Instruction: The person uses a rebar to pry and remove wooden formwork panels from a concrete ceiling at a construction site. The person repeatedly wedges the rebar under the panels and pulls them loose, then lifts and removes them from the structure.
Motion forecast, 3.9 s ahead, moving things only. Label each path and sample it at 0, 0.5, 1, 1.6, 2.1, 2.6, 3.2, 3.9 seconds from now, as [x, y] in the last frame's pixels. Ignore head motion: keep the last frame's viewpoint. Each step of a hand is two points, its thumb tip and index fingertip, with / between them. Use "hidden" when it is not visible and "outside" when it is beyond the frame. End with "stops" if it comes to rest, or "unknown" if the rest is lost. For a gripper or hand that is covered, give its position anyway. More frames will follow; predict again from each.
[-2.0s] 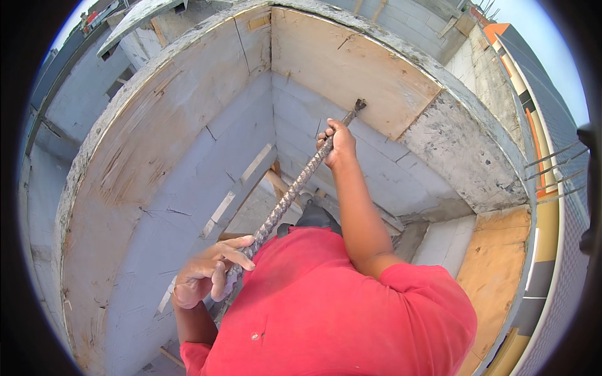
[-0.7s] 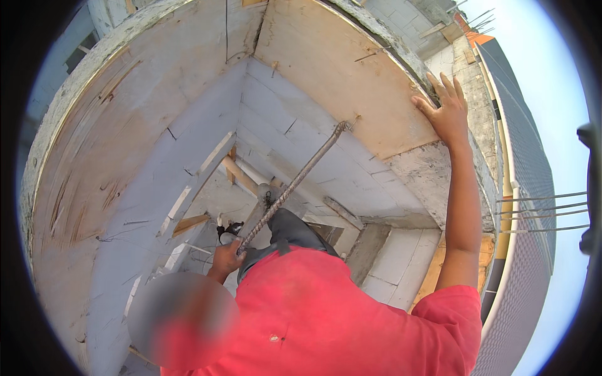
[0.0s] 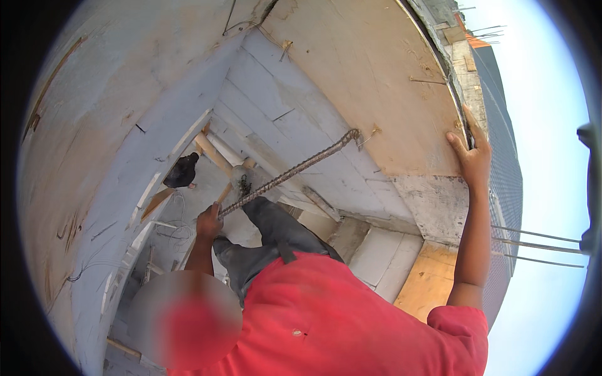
hooked rebar pry bar: [287, 175] [274, 184] [264, 191] [229, 158] [201, 155] [197, 148] [218, 138] [238, 135]
short plywood formwork panel: [372, 85] [372, 85] [372, 85] [372, 85] [372, 85] [372, 85] [372, 85] [357, 73]
left hand: [218, 215]/[216, 205] [210, 208]/[211, 202] [224, 226]/[210, 221] [191, 222]/[188, 238] [161, 226]/[151, 237] [151, 234]/[145, 253] [186, 213]/[180, 224] [233, 171]/[228, 173]
right hand: [446, 135]/[465, 108] [457, 142]/[473, 116] [452, 131]/[468, 110] [445, 126]/[460, 103] [444, 124]/[460, 102] [443, 124]/[459, 102] [445, 127]/[461, 104] [457, 153]/[466, 113]

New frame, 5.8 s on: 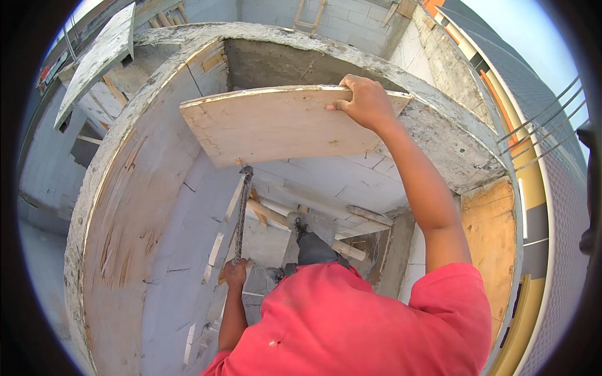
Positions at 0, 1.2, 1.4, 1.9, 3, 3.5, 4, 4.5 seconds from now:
hooked rebar pry bar: [242, 216] [240, 311] [251, 304] [271, 331] [266, 287] [273, 261] [313, 218] [312, 209]
short plywood formwork panel: [292, 124] [335, 197] [341, 206] [307, 218] hidden [258, 277] stops
left hand: [244, 261]/[240, 265] [247, 334]/[245, 337] [253, 325]/[251, 329] [276, 344]/[273, 347] [272, 316]/[269, 319] [277, 284]/[270, 283] [271, 310]/[267, 314] [234, 320]/[230, 321]
right hand: [327, 108]/[346, 88] [351, 198]/[369, 186] [358, 209]/[374, 198] [303, 219]/[303, 210] [303, 253]/[303, 249] [264, 244]/[265, 252] [302, 206]/[315, 217] [296, 201]/[311, 213]

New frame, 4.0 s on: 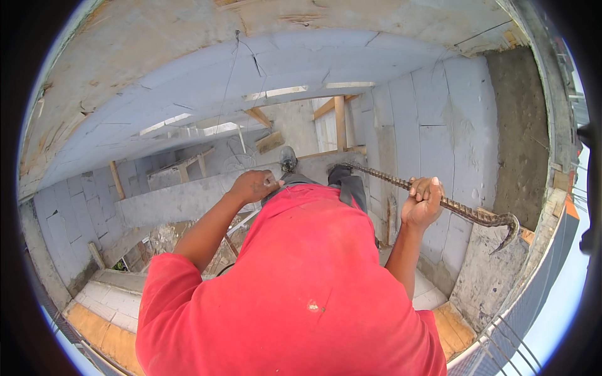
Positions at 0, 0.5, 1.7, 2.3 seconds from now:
hooked rebar pry bar: [428, 196] [444, 193] [420, 246] [429, 163]
left hand: [277, 187]/[267, 184] [243, 158]/[239, 154] unknown
right hand: [436, 180]/[429, 196] [447, 175]/[438, 193] [423, 236]/[413, 246] [409, 148]/[415, 166]

